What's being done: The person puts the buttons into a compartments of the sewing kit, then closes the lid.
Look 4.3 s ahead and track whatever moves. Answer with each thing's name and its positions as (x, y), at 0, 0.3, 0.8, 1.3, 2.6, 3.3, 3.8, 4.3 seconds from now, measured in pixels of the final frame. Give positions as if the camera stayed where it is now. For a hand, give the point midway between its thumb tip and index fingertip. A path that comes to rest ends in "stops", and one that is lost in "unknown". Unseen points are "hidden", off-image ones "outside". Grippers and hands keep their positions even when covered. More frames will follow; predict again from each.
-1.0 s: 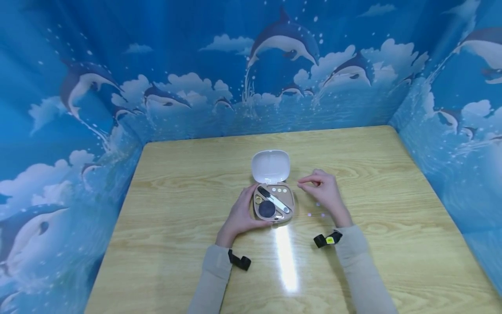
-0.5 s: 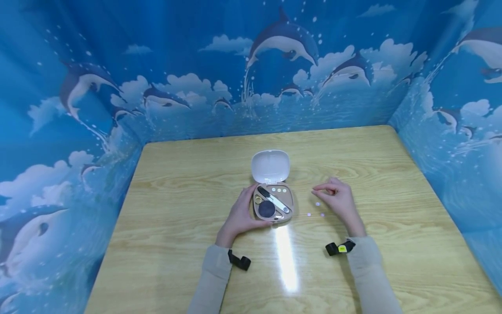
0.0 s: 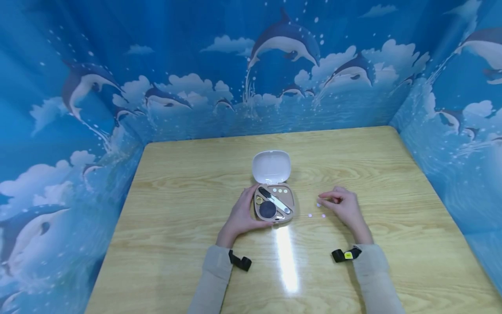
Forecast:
small pale pink button: (318, 205) (319, 205) (319, 205) (318, 204) (315, 198) (304, 190) (292, 188) (284, 193)
right hand: (319, 200) (319, 203) (318, 206) (319, 204) (317, 199) (305, 191) (294, 190) (284, 193)

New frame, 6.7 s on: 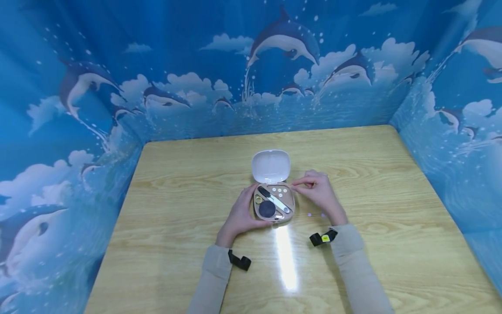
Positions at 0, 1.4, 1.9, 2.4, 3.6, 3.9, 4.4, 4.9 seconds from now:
small pale pink button: (309, 215) (309, 215) (309, 214) (309, 214) (310, 213) (309, 211) (307, 205) (302, 197)
right hand: (292, 186) (311, 209) (309, 215) (309, 215) (309, 213) (310, 212) (308, 206) (302, 198)

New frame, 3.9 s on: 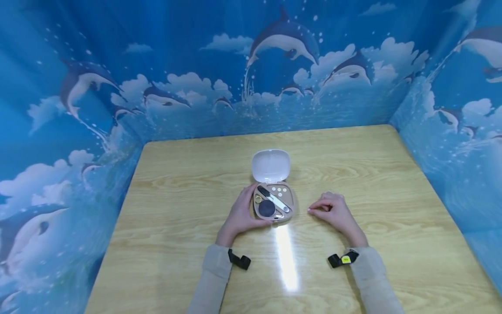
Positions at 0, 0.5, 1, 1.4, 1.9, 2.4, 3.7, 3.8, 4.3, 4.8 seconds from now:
small pale pink button: (308, 210) (307, 204) (301, 197) (293, 193) (286, 192) stops
right hand: (310, 211) (308, 205) (302, 198) (294, 194) (285, 193) (285, 195) (286, 194) (287, 193) (298, 193) (312, 198)

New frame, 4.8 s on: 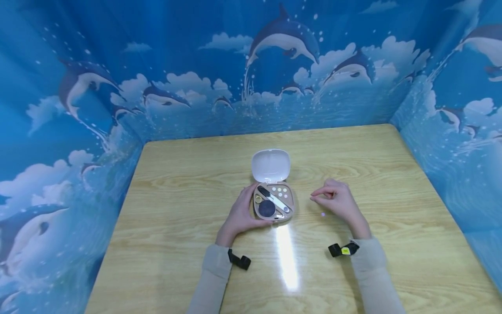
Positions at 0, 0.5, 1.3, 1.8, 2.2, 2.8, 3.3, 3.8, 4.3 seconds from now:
small pale pink button: (323, 215) (323, 215) (321, 213) (321, 212) (322, 212) (321, 212) (319, 210) (317, 206) (309, 198)
right hand: (312, 198) (318, 206) (320, 213) (321, 212) (322, 213) (322, 212) (320, 212) (318, 207) (311, 200)

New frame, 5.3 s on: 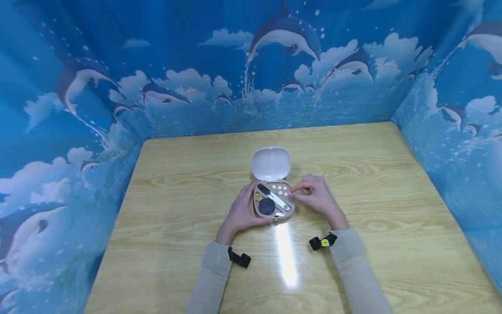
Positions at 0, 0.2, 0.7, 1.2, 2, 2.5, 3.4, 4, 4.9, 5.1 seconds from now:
white sewing kit lid: (271, 163) (271, 163) (271, 163) (271, 163) (271, 163) (271, 163) (271, 163) (270, 167) (270, 174) (271, 178)
right hand: (290, 194) (287, 196) (286, 197) (285, 197) (285, 199) (286, 201) (295, 164) (288, 158) (286, 167) (284, 172)

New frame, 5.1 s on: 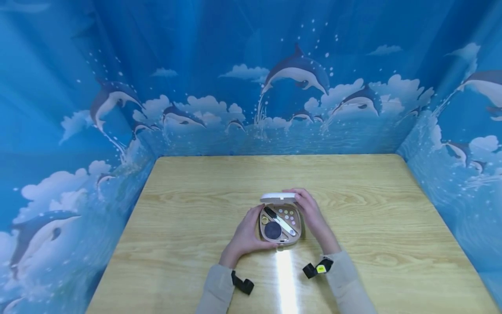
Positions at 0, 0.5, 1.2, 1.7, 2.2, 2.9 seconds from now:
white sewing kit lid: (279, 198) (281, 210) (280, 220) stops
right hand: (291, 193) (294, 212) (292, 226) (285, 227) stops

